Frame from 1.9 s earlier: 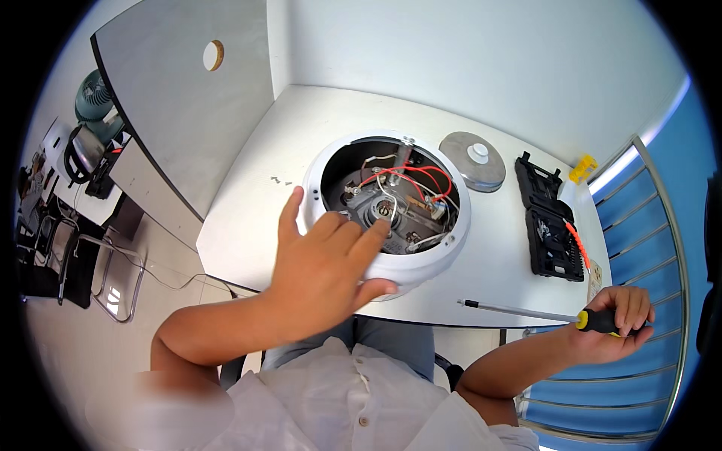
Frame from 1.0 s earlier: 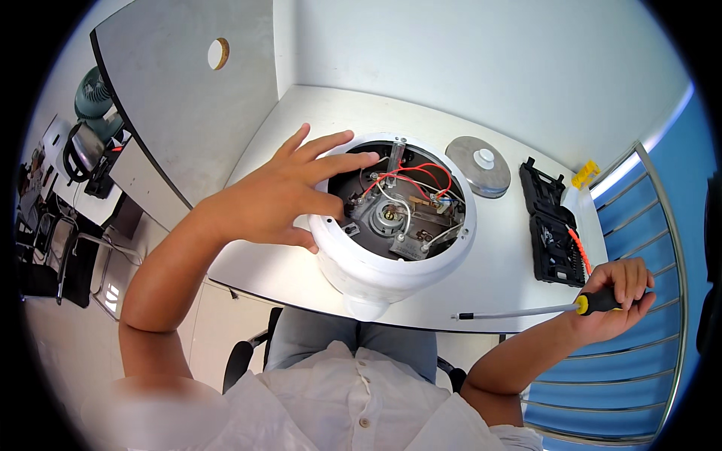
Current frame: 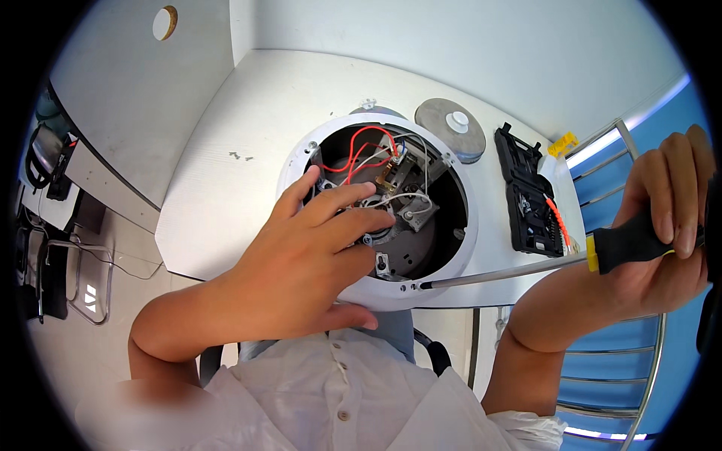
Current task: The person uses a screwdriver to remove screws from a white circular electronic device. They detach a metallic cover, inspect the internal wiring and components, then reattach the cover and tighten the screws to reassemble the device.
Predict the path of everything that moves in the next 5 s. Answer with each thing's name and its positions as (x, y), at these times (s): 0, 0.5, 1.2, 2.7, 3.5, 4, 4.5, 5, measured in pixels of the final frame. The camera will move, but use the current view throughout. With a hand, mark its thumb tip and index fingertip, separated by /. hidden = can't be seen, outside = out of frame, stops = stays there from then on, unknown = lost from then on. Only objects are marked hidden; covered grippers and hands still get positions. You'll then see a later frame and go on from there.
black and yellow screwdriver: (584, 257) (600, 259) (594, 258) (581, 268) (569, 261) (556, 265) (558, 256) (554, 236)
left hand: (358, 322)/(354, 277) (360, 260)/(396, 261) (382, 274)/(398, 279) (379, 260)/(393, 267) (393, 262)/(400, 263) stops

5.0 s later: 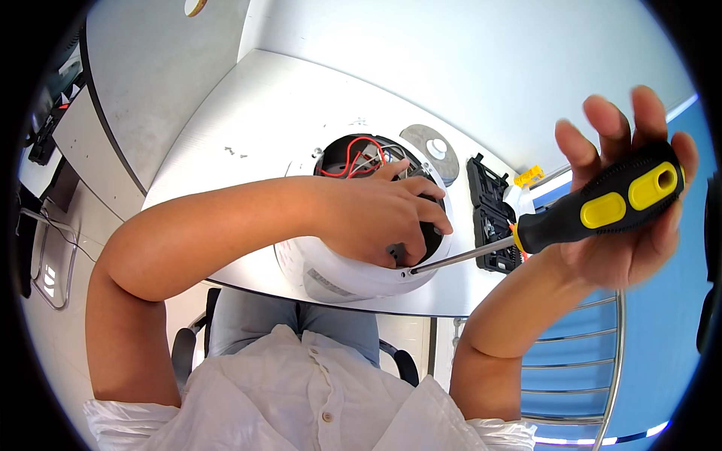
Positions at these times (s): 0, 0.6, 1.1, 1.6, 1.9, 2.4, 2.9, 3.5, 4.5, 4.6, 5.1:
black and yellow screwdriver: (532, 233) (533, 238) (532, 234) (529, 237) (529, 228) (530, 227) (542, 264) (537, 239) (541, 247) (540, 238) (540, 228)
right hand: (680, 205)/(674, 107) (680, 250)/(699, 194) (661, 208)/(686, 178) (677, 250)/(691, 155) (642, 231)/(690, 164) (662, 221)/(681, 141) (655, 289)/(701, 272) (635, 195)/(675, 146) (670, 273)/(687, 240) (668, 225)/(679, 164) (630, 165)/(658, 116)

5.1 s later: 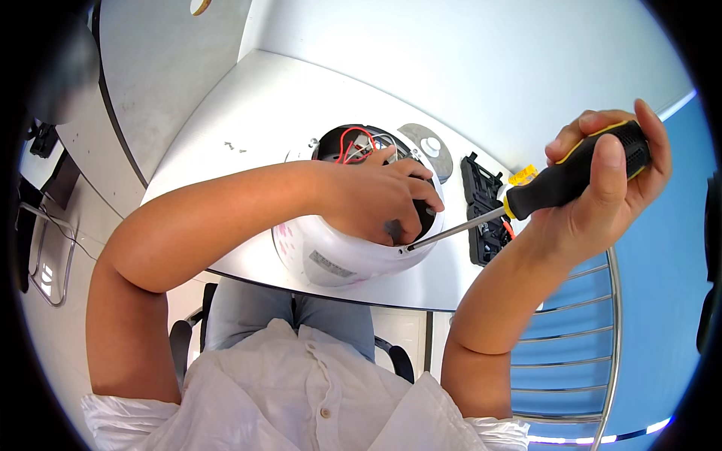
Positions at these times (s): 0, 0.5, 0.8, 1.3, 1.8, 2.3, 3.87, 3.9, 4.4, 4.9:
black and yellow screwdriver: (519, 203) (521, 197) (521, 201) (545, 230) (556, 221) (556, 213) (522, 199) (522, 198) (523, 204) (528, 208)
left hand: (377, 243)/(387, 248) (371, 245)/(391, 248) (368, 242)/(390, 246) (391, 250)/(388, 249) (400, 246)/(392, 247) (400, 240)/(393, 246) (401, 236)/(396, 240) (400, 237)/(396, 240) (392, 245)/(409, 249) (351, 157)/(358, 154)
right hand: (603, 133)/(632, 88) (628, 164)/(641, 99) (641, 193)/(661, 117) (652, 228)/(642, 167) (664, 196)/(638, 159) (662, 177)/(634, 145) (644, 165)/(623, 127) (648, 161)/(622, 116) (638, 180)/(615, 145) (626, 175)/(618, 133)

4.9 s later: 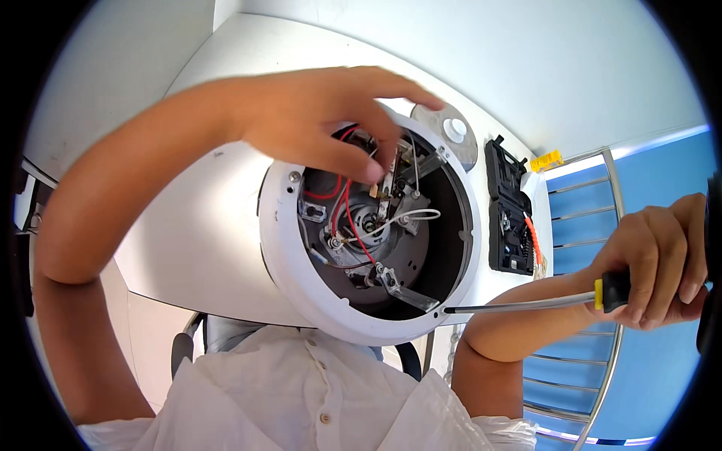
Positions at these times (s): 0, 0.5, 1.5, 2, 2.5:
white round rice cooker: (372, 223) (367, 223) (388, 261) stops
black and yellow screwdriver: (589, 297) (588, 295) (593, 220) stops
left hand: (361, 179)/(370, 167) (301, 162)/(329, 181) (347, 341)/(348, 274) (337, 136)/(365, 107) (310, 184)/(355, 115)

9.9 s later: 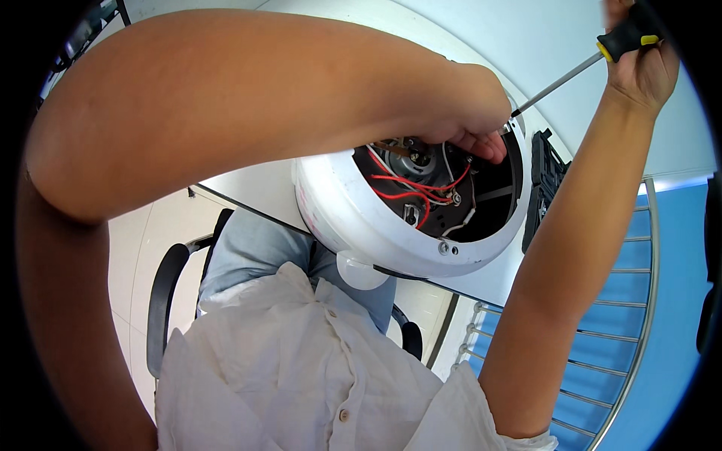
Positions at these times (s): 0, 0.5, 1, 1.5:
black and yellow screwdriver: hidden hidden (590, 55) (605, 75)

